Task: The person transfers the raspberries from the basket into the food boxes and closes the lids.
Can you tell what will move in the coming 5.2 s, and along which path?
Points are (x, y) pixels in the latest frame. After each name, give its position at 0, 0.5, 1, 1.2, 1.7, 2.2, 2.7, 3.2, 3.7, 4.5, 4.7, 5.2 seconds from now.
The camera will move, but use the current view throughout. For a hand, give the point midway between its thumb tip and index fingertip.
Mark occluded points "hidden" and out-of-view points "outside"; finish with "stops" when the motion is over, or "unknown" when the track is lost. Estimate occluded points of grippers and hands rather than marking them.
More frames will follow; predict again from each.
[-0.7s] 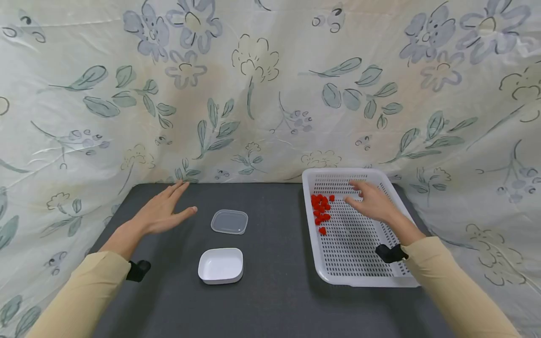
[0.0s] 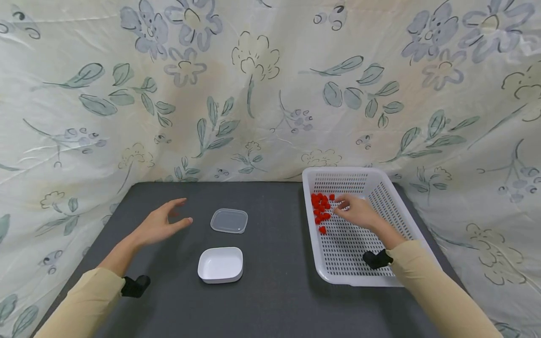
red raspberry: (323, 230) (323, 230) (323, 230) (323, 230) (321, 230) (321, 229) (320, 226) (319, 215) (310, 204) (263, 221) (253, 227) (232, 243)
left hand: (189, 210) (195, 230) (202, 251) (202, 252) (206, 253) (204, 256) stops
right hand: (338, 207) (333, 217) (328, 226) (326, 228) (325, 230) (325, 231) (325, 229) (326, 217) (314, 208) (267, 223) (256, 229) (236, 246)

